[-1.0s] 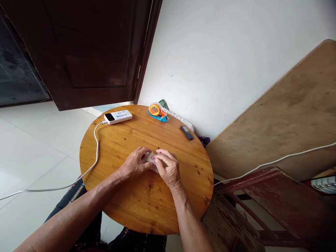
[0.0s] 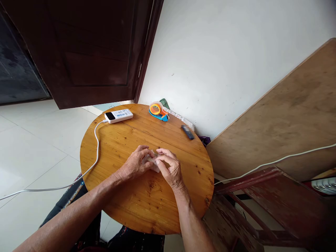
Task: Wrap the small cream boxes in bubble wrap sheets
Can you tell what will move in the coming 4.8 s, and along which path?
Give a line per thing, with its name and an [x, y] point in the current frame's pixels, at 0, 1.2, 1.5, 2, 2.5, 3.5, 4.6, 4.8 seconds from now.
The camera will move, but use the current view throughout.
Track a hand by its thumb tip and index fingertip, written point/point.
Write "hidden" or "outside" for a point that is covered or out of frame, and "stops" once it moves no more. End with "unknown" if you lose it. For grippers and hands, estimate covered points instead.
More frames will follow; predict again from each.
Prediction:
right hand: [159, 159]/[155, 163] [159, 159]/[156, 159] [158, 160]/[156, 156] [163, 154]/[164, 147] [157, 143]/[159, 137] [162, 161]/[157, 153] [161, 160]/[161, 147] [159, 154]/[158, 148]

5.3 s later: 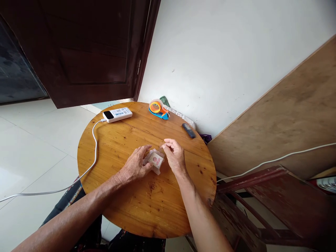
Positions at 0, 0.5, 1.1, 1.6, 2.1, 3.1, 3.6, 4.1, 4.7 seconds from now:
pink bubble wrap sheet: [155, 160] [158, 155] [157, 161] [159, 161] [159, 159] [159, 160] [152, 172] [153, 169] [152, 167]
small cream box: [155, 160] hidden hidden hidden hidden [157, 165] [155, 164] [193, 162] [193, 163]
left hand: [150, 164]/[151, 147] [154, 163]/[154, 147] [150, 159]/[150, 159] [157, 166]/[154, 159] [149, 157]/[147, 157] [145, 145]/[145, 151] [152, 170]/[151, 149] [153, 181]/[154, 154] [148, 176]/[147, 151]
right hand: [164, 145]/[163, 141] [169, 132]/[169, 129] [166, 146]/[167, 151] [168, 157]/[166, 154] [174, 157]/[173, 154] [167, 189]/[161, 189] [155, 170]/[155, 154] [193, 165]/[202, 155] [160, 166]/[162, 155]

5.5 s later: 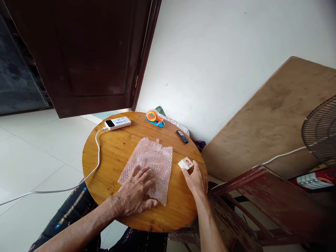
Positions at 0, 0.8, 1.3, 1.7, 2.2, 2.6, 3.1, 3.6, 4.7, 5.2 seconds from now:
pink bubble wrap sheet: [149, 169] [143, 166] [145, 162] [146, 169] [149, 170] [149, 171] [154, 161] [155, 158] [154, 158] [151, 157]
small cream box: [185, 165] [157, 165] [128, 155] [158, 164] [152, 165] [151, 165] [152, 163] hidden hidden hidden
left hand: [158, 205]/[156, 182] [151, 197]/[154, 185] [150, 193]/[159, 185] [151, 195]/[154, 182] [142, 183]/[143, 184] [131, 189]/[136, 189] [141, 167]/[142, 170] [151, 159]/[147, 156] [145, 158]/[144, 154] [132, 157]/[129, 154]
right hand: [184, 168]/[191, 160] [159, 171]/[158, 160] [131, 164]/[132, 149] [159, 167]/[160, 159] [153, 171]/[154, 159] [153, 171]/[154, 159] [161, 170]/[161, 157] [158, 162]/[159, 166] [150, 170]/[147, 166] [145, 169]/[145, 165]

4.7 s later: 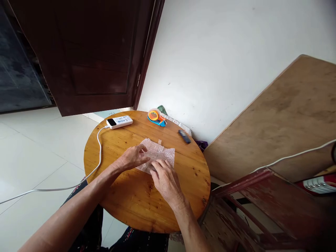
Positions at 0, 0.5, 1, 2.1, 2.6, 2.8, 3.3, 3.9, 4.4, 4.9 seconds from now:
left hand: [146, 157]/[146, 153] [134, 156]/[131, 153] [143, 158]/[143, 160] [152, 166]/[155, 168] [155, 167]/[155, 171] [153, 167]/[156, 159] [153, 168]/[156, 158] [151, 170]/[154, 157] [151, 172]/[156, 157] [151, 174]/[161, 165]
right hand: [152, 169]/[149, 166] [147, 168]/[147, 165] [148, 167]/[148, 165] [164, 166]/[170, 156] [160, 160]/[164, 153] [158, 168]/[161, 155] [158, 174]/[158, 153] [166, 164]/[166, 153] [161, 153]/[164, 149] [158, 154]/[157, 152]

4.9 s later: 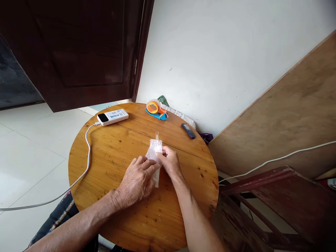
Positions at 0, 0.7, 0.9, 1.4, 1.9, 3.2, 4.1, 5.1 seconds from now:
pink bubble wrap sheet: [155, 158] [153, 164] [150, 170] [148, 181] [154, 164] [152, 167] [150, 167] [149, 165]
left hand: [148, 178]/[161, 167] [148, 172]/[149, 156] [150, 172]/[151, 154] [144, 180]/[150, 172] [151, 174]/[149, 153] [152, 171]/[149, 148] [149, 166]/[148, 149] [148, 168]/[150, 157]
right hand: [157, 153]/[156, 151] [157, 161]/[158, 159] [155, 170]/[155, 170] [153, 184]/[150, 180] [156, 159]/[157, 163] [154, 157]/[151, 158] [154, 157]/[152, 158] [155, 163]/[150, 162]

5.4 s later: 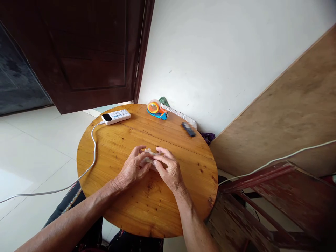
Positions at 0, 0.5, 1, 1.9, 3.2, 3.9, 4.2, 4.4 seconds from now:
pink bubble wrap sheet: [150, 158] [150, 158] [150, 156] [151, 159] [157, 154] [155, 155] [154, 157] [153, 167]
left hand: [147, 163]/[152, 156] [149, 163]/[150, 159] [150, 162]/[151, 159] [145, 159]/[144, 148] [153, 161]/[153, 152] [142, 156]/[144, 142] [141, 149]/[141, 151] [138, 153]/[137, 158]
right hand: [157, 159]/[152, 158] [158, 161]/[152, 161] [156, 162]/[151, 162] [156, 161]/[154, 152] [168, 133]/[170, 130] [168, 151]/[165, 144] [153, 180]/[149, 183] [155, 177]/[151, 178]

